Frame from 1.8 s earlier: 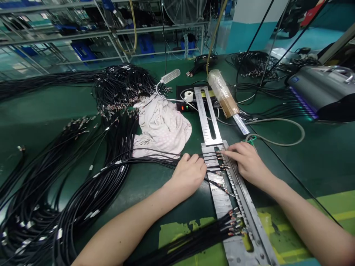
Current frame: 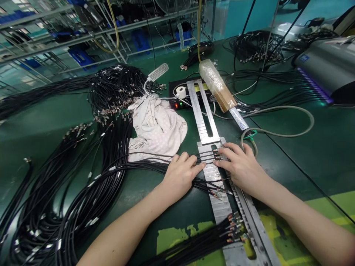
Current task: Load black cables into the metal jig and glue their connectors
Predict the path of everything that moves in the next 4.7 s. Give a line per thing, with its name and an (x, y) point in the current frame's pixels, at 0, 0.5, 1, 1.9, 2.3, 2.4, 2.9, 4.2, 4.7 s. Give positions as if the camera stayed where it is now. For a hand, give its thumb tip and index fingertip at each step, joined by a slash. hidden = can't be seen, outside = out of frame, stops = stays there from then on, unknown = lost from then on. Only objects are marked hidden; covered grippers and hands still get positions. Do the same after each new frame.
left hand: (194, 168)/(204, 164) (201, 177)/(197, 179) (197, 164)/(195, 170) (195, 170)/(205, 170) (198, 176)/(204, 171) (197, 179)/(201, 178) (199, 168)/(198, 171) (204, 171)/(205, 176) (198, 176)/(205, 173)
right hand: (233, 165)/(216, 163) (243, 158)/(226, 151) (246, 158)/(230, 152) (228, 169)/(217, 166) (225, 172)/(216, 170) (233, 168)/(216, 165) (242, 159)/(227, 154) (240, 172)/(220, 169) (232, 174)/(219, 174)

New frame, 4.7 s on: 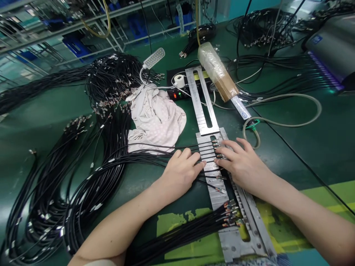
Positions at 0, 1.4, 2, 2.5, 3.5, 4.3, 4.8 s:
bunch of black cables: (122, 159) (122, 161) (122, 161) (119, 164) (121, 163) (119, 163) (116, 169)
left hand: (197, 166)/(203, 164) (201, 165)/(198, 171) (201, 171)/(204, 169) (200, 175)/(198, 181) (205, 172)/(205, 175) (199, 181)/(205, 176) (200, 179)/(200, 178)
right hand: (231, 164)/(217, 164) (237, 159)/(221, 159) (230, 167)/(218, 169) (237, 158)/(221, 155) (235, 168)/(218, 171) (228, 174)/(219, 173) (245, 162)/(229, 159)

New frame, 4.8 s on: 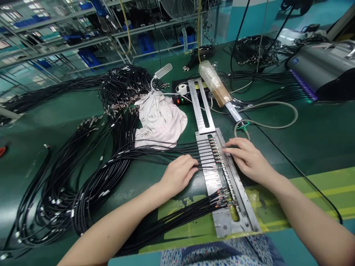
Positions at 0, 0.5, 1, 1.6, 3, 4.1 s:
left hand: (198, 167)/(198, 167) (202, 165)/(200, 169) (203, 167)/(202, 173) (205, 166)/(204, 172) (199, 176)/(207, 168) (201, 172)/(201, 172)
right hand: (236, 153)/(222, 150) (237, 157)/(224, 155) (238, 159)/(225, 156) (237, 162)/(225, 159) (230, 170)/(213, 167) (239, 159)/(226, 155)

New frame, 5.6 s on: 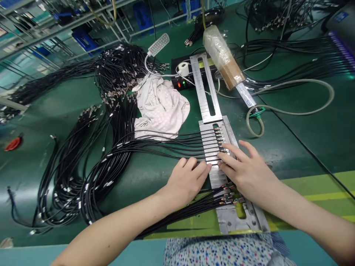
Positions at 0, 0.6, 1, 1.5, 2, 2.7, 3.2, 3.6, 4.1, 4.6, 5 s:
black cable with metal connector: hidden (150, 203) (154, 197) (156, 194) (155, 195) stops
black cable with metal connector: hidden hidden hidden hidden hidden (158, 211) (158, 202) (159, 199) stops
left hand: (203, 174)/(209, 165) (200, 181)/(202, 183) (203, 172)/(202, 177) (202, 170)/(202, 178) (201, 174)/(211, 169) (202, 186)/(204, 183) (200, 174)/(199, 182) (200, 175)/(201, 184) (200, 175)/(202, 183) (206, 175)/(205, 183) (204, 183)/(212, 175)
right hand: (226, 168)/(220, 167) (244, 160)/(227, 154) (244, 160)/(229, 155) (247, 164)/(229, 162) (240, 172)/(223, 171) (238, 167)/(221, 170) (243, 159)/(228, 156) (244, 162)/(229, 159) (246, 172)/(224, 173) (243, 172)/(223, 173) (242, 173)/(222, 176)

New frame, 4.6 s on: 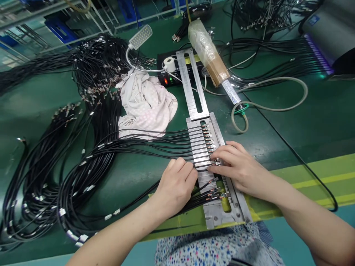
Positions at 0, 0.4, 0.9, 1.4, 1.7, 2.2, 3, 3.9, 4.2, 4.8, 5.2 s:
black cable with metal connector: hidden hidden hidden (139, 221) (137, 214) (135, 211) (134, 207) (137, 209) (137, 209) hidden hidden
black cable with metal connector: hidden hidden hidden hidden hidden hidden hidden (138, 218) (137, 218) (136, 215) (136, 211)
left hand: (193, 172)/(192, 180) (191, 180)/(199, 172) (193, 194)/(188, 194) (190, 195)/(189, 204) (190, 180)/(190, 186) (190, 180)/(193, 186) (192, 185)/(200, 176) (192, 184)/(191, 189) (193, 186)/(191, 196) (198, 185)/(195, 191) (194, 192)/(201, 182)
right hand: (229, 167)/(210, 169) (227, 168)/(209, 172) (237, 166)/(216, 171) (243, 170)/(225, 169) (242, 170)/(226, 169) (244, 169)/(227, 169) (223, 176)/(213, 175) (244, 168)/(227, 166) (245, 169)/(227, 167) (236, 176)/(217, 179) (223, 183)/(214, 180)

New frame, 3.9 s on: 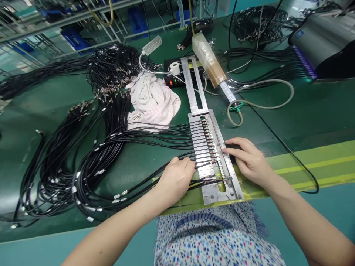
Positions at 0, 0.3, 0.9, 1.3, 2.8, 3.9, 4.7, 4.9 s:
black cable with metal connector: (145, 192) (145, 191) (144, 188) (144, 185) (144, 188) hidden hidden hidden
left hand: (192, 167)/(191, 173) (193, 168)/(191, 177) (197, 167)/(195, 174) (194, 173)/(200, 166) (191, 171)/(192, 180) (193, 177)/(201, 169) (190, 177)/(190, 185) (193, 175)/(193, 185)
right hand: (237, 154)/(222, 151) (238, 154)/(223, 152) (230, 161)/(214, 163) (219, 166)/(211, 165) (244, 172)/(232, 175) (228, 169)/(210, 172) (239, 174)/(223, 170) (245, 174)/(230, 170)

